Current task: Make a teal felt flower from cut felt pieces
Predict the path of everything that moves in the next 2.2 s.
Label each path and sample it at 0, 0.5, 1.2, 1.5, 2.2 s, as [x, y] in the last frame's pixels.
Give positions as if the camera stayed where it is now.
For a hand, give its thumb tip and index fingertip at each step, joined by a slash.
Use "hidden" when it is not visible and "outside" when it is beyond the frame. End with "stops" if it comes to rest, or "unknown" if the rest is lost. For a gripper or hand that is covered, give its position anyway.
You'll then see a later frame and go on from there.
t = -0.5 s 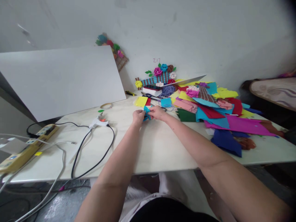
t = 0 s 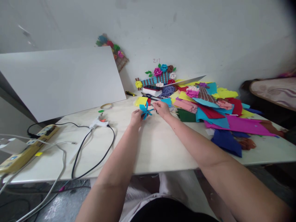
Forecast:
left hand: [145, 110]/[144, 111] [145, 110]/[145, 109] [150, 109]/[146, 108] [152, 112]/[148, 110] [152, 112]/[149, 111]
right hand: [153, 104]/[152, 105] [149, 109]/[149, 108] [151, 109]/[151, 107] stops

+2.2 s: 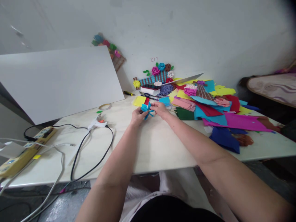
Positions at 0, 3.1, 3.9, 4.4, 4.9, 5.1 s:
left hand: [150, 111]/[147, 111] [144, 105]/[141, 106] [149, 109]/[148, 108] [150, 111]/[148, 109] [146, 111]/[147, 112] [146, 110]/[146, 112]

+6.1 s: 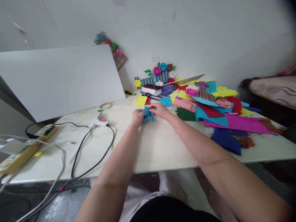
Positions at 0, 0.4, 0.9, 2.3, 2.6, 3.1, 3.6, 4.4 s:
right hand: [150, 111]/[148, 111] [152, 112]/[148, 113] [153, 113]/[148, 114] [152, 111]/[148, 113] [151, 112]/[147, 114] [151, 112]/[147, 114] [150, 113]/[147, 115] [149, 113]/[153, 114]

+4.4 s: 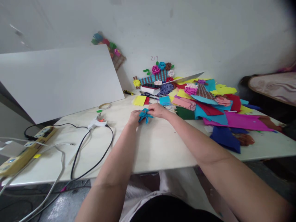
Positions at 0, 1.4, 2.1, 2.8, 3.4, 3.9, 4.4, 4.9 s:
teal felt flower: [145, 115] [145, 116] [146, 115] [147, 115] [147, 109] [146, 108] [147, 110] [147, 111]
left hand: [146, 111]/[143, 114] [147, 112]/[144, 114] [149, 110]/[147, 111] [148, 106]/[147, 113] [150, 111]/[147, 107] [150, 112]/[146, 108] [150, 115]/[146, 110] [150, 115]/[145, 111]
right hand: [148, 113]/[152, 114] [148, 114]/[149, 115] [149, 109]/[150, 109] [149, 111]/[151, 111] [151, 106]/[153, 107] [150, 107]/[152, 107] [149, 109]/[150, 109] [148, 109]/[151, 109]

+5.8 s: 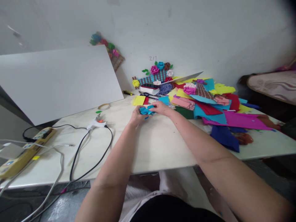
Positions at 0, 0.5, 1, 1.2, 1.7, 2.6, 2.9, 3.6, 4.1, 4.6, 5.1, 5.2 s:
left hand: [149, 115]/[144, 108] [151, 115]/[145, 107] [151, 114]/[145, 106] [149, 112]/[143, 104] [147, 109]/[141, 104] [146, 112]/[146, 113] [146, 112]/[144, 112] stops
right hand: [149, 110]/[150, 111] [149, 110]/[153, 111] [149, 103]/[154, 108] [153, 98]/[152, 104] [148, 107]/[148, 105] [149, 110]/[148, 106] [149, 110]/[148, 105] [149, 109]/[147, 105] [149, 109]/[148, 105] stops

